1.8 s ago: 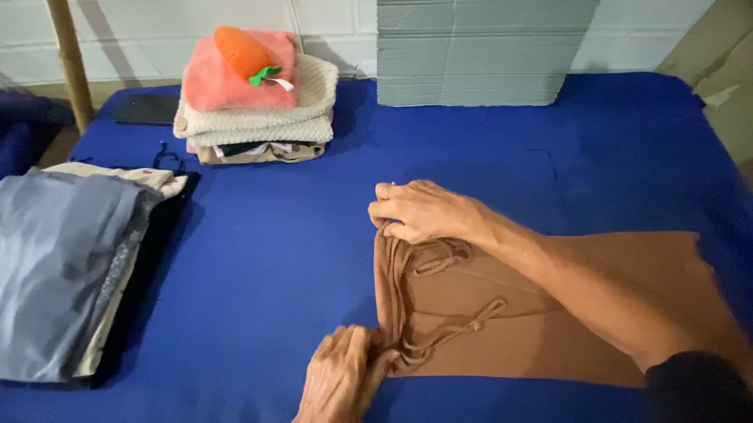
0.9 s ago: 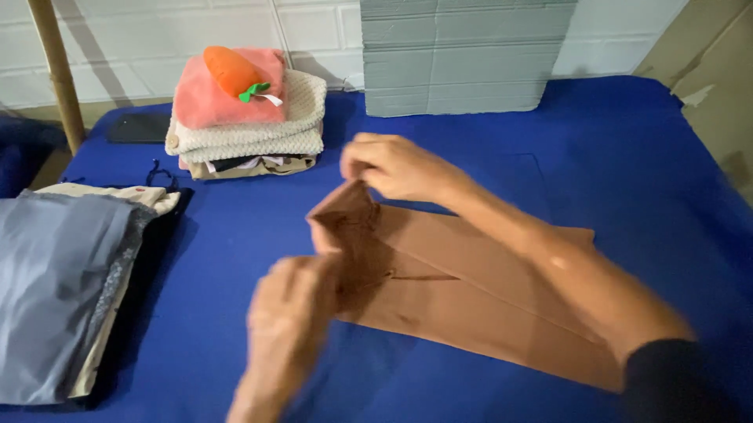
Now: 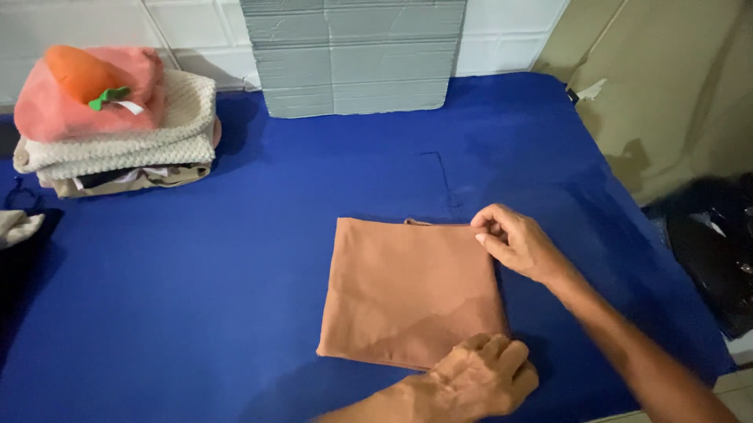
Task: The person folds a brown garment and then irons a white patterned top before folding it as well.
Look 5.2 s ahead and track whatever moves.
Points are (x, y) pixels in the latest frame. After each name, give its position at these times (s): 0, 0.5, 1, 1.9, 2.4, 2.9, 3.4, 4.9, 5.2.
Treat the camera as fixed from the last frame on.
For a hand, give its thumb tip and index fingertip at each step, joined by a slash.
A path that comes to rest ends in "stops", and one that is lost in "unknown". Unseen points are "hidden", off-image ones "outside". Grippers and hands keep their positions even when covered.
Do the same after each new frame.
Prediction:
brown drawstring garment: (412, 291) (407, 290) (427, 303) (421, 304) (413, 305) (426, 297) (368, 198) (354, 267) (378, 247)
left hand: (512, 368)/(522, 369) (498, 375)/(504, 324) (439, 244)/(442, 228) (414, 243)/(416, 233) (464, 253)/(469, 234) (439, 229)/(451, 189) (287, 143)/(280, 131) (294, 347)/(314, 329) (297, 340)/(308, 333)
right hand: (481, 236)/(479, 230) (475, 265)/(463, 228) (481, 241)/(480, 230) (480, 238)/(479, 218) (474, 334)/(463, 291) (487, 330)/(476, 290) (437, 138)/(421, 121) (415, 333)/(396, 313) (448, 293)/(438, 282)

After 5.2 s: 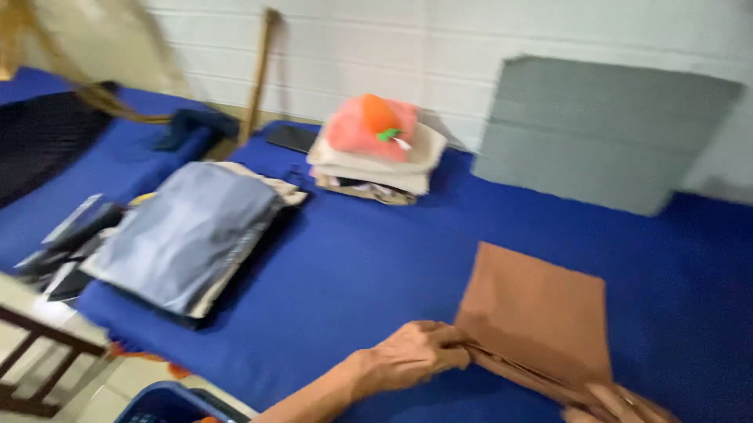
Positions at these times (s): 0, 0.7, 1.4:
brown drawstring garment: (539, 320) (500, 216) (97, 161)
left hand: (459, 365)/(469, 364) (379, 155)/(394, 128) outside
right hand: (589, 409)/(578, 390) (587, 186)/(566, 186) (116, 100)/(98, 100)

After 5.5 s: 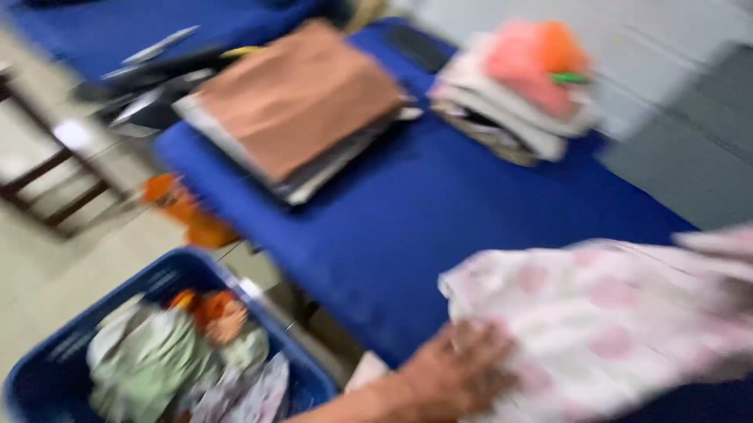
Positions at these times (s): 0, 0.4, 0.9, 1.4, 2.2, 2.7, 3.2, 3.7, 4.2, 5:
white pink-patterned camisole top: (600, 329) (554, 333) (623, 385) (559, 355) (704, 262) outside (595, 336) (597, 316) (683, 283) (701, 250)
left hand: (504, 401)/(524, 381) (488, 401)/(517, 382) (575, 242)/(590, 227) (541, 240)/(542, 216) (649, 120)/(686, 113) (662, 119)/(684, 104) (552, 198)/(543, 180) (513, 288)/(523, 292) (576, 156)/(640, 177) (576, 109)/(578, 103)

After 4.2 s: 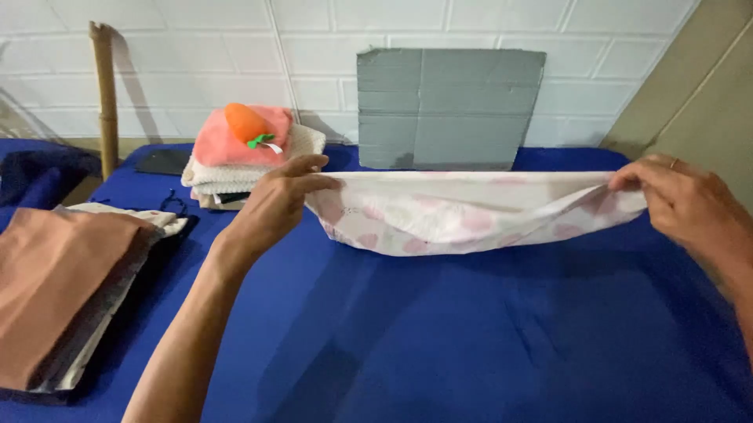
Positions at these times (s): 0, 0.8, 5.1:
white pink-patterned camisole top: (459, 214) (457, 182) (419, 301)
left hand: (284, 199)/(336, 184) (268, 163)/(268, 157) (331, 242)/(322, 207)
right hand: (649, 188)/(616, 185) (684, 146)/(651, 138) (634, 240)/(644, 264)

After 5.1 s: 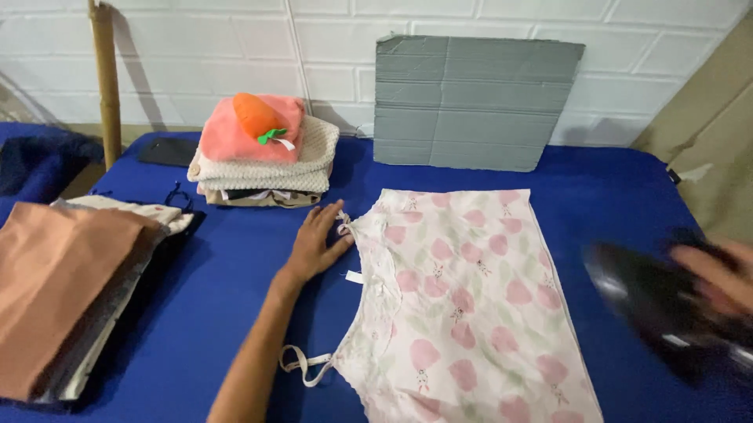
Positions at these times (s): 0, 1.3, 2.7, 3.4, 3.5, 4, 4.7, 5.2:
white pink-patterned camisole top: (459, 305) (459, 305) (459, 305) (459, 305) (459, 305) (459, 305) (462, 291) (501, 169)
black steam iron with yellow hose: (665, 311) (573, 262) (443, 379) (524, 412) (544, 380) (676, 319) (718, 321) (718, 321)
left hand: (351, 239)/(342, 204) (325, 231)/(323, 209) (315, 228)/(321, 213) (316, 229)/(323, 214) (316, 229)/(324, 213) (321, 232)/(327, 216) (380, 230)/(371, 214) (350, 97)/(351, 90)
right hand: (677, 252)/(686, 276) (572, 206)/(605, 225) (443, 395)/(447, 349) outside/(559, 396) (562, 357)/(597, 352) (689, 253)/(734, 282) (534, 195)/(536, 187) (677, 26)/(678, 10)

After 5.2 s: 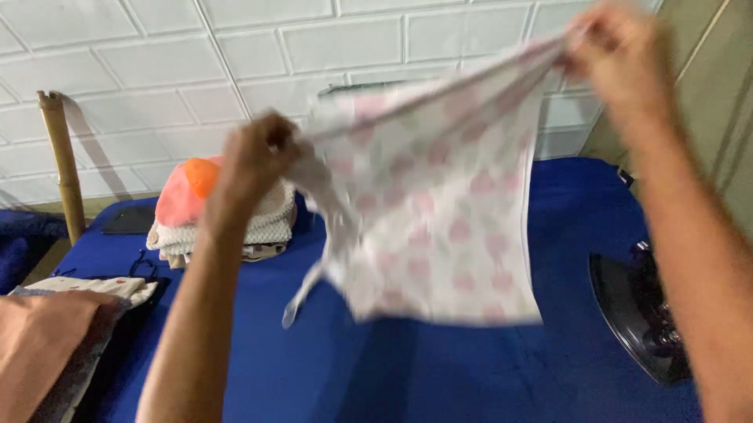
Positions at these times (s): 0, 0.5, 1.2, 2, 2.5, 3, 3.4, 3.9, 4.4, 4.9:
white pink-patterned camisole top: (435, 200) (443, 265) (427, 359) stops
black steam iron with yellow hose: (641, 315) (641, 315) (641, 315) (506, 285) (375, 263) (498, 252) (549, 292) (335, 334) (422, 356) (582, 364)
left hand: (292, 147)/(292, 140) (306, 276)/(326, 275) (353, 365)/(365, 346) (347, 301)/(344, 267) (320, 289)/(317, 264) (314, 286)/(314, 268) (312, 288)/(314, 268) (277, 274)/(285, 260) (274, 276)/(284, 262) (298, 295)/(301, 291)
right hand: (573, 50)/(570, 37) (624, 306)/(599, 288) (672, 342)/(658, 326) (507, 237)/(523, 251) (368, 221)/(401, 213) (492, 195)/(524, 198) (546, 237)/(583, 238) (342, 303)/(375, 283) (425, 316)/(455, 299) (584, 305)/(623, 321)

